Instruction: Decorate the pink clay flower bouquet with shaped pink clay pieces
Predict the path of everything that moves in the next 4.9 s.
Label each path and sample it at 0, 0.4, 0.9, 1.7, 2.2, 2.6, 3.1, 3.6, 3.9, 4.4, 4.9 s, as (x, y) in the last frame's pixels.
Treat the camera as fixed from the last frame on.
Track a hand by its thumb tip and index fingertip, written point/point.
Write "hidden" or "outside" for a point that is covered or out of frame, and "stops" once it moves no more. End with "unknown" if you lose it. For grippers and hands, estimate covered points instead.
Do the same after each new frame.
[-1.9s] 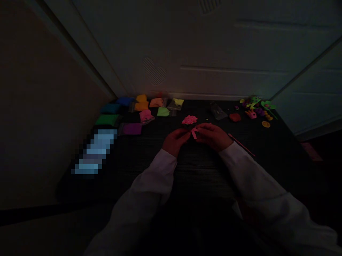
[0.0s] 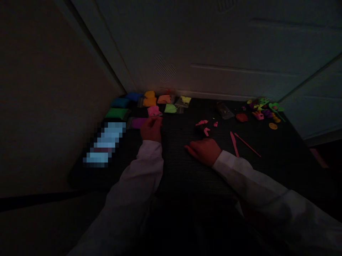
pink plastic clay knife: (234, 144) (234, 144) (234, 144) (234, 144) (234, 144) (234, 144) (234, 144) (234, 144) (235, 141) (233, 149) (209, 159)
left hand: (161, 118)/(161, 119) (163, 118)/(163, 119) (163, 118)/(164, 119) (164, 119)/(164, 119) (164, 119)/(164, 120) (164, 119)/(165, 120) (168, 121)/(169, 122) (195, 161)/(198, 158) stops
right hand: (186, 149)/(193, 151) (185, 153)/(191, 155) (183, 158)/(188, 160) (184, 157)/(189, 160) (185, 154)/(190, 156) (184, 155)/(190, 158) (207, 151)/(206, 152) (244, 144)/(245, 138) (235, 148)/(234, 146) (233, 157)/(233, 154) (211, 170)/(207, 164)

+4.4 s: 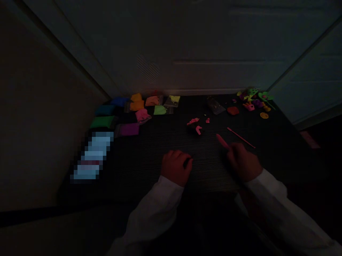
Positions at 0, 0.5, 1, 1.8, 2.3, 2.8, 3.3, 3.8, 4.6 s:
pink plastic clay knife: (226, 145) (202, 159) (201, 158) (225, 148) (226, 147) stops
left hand: (192, 160)/(191, 158) (192, 159)/(191, 158) (193, 159)/(193, 156) (189, 157)/(191, 152) (189, 158)/(190, 153) (195, 165)/(194, 156) (195, 167)/(194, 150) (197, 159)/(198, 152) (172, 127)/(172, 127)
right hand: (228, 151)/(228, 149) (208, 168)/(203, 162) (205, 167)/(202, 162) (230, 154)/(226, 149) (219, 158)/(217, 150) (201, 165)/(195, 157) (200, 168)/(195, 163) (233, 156)/(231, 153) (233, 153)/(231, 150)

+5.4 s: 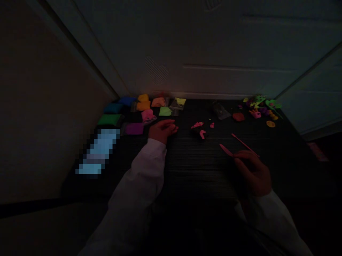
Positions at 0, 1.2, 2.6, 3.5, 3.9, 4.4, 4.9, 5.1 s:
right hand: (236, 161)/(234, 157) (235, 159)/(233, 157) (229, 164)/(229, 162) (229, 162)/(224, 158) (226, 164)/(225, 161) (205, 170)/(204, 166) (204, 176)/(201, 159) (205, 177)/(201, 163)

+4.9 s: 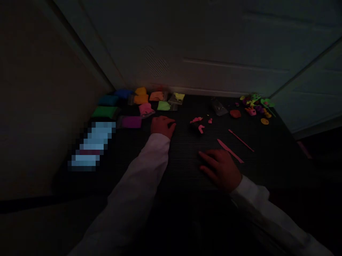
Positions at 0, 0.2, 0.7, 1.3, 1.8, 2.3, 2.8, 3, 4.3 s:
right hand: (202, 169)/(199, 154) (202, 171)/(198, 157) (203, 173)/(197, 161) (203, 182)/(195, 165) (202, 183)/(195, 162) (205, 154)/(207, 155) (185, 154)/(191, 156) (184, 155)/(191, 156) (183, 156)/(188, 157)

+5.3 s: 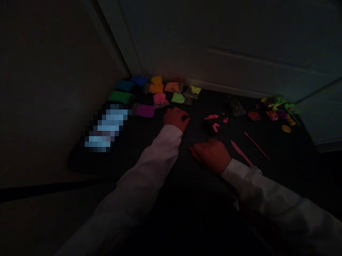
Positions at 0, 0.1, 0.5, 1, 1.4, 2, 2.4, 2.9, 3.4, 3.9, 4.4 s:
right hand: (191, 154)/(196, 156) (191, 155)/(196, 157) (191, 153)/(196, 155) (190, 153)/(195, 155) (190, 154)/(195, 156) (188, 155)/(193, 157) (188, 155)/(193, 157) (188, 152)/(193, 154) (187, 155)/(192, 157) (212, 139)/(210, 142) (210, 181)/(203, 159)

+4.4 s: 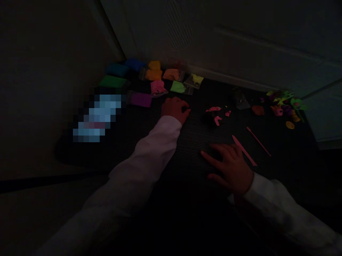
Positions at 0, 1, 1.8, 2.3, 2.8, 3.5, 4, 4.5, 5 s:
small black clay piece: hidden hidden hidden (222, 152) (211, 151) (213, 155) (213, 158) (213, 158) (210, 155)
left hand: (189, 111)/(188, 107) (189, 110)/(187, 107) (194, 110)/(191, 100) (214, 152)/(214, 149) (212, 149)/(215, 147) (212, 159)/(213, 157) (213, 162)/(213, 160) (211, 164)/(213, 159) (209, 166)/(213, 150)
right hand: (208, 176)/(202, 154) (206, 174)/(200, 153) (229, 152)/(222, 139) (236, 160)/(218, 144) (208, 170)/(213, 142) (218, 158)/(215, 153) (218, 159)/(215, 156) (218, 161)/(215, 157) (218, 162)/(214, 157)

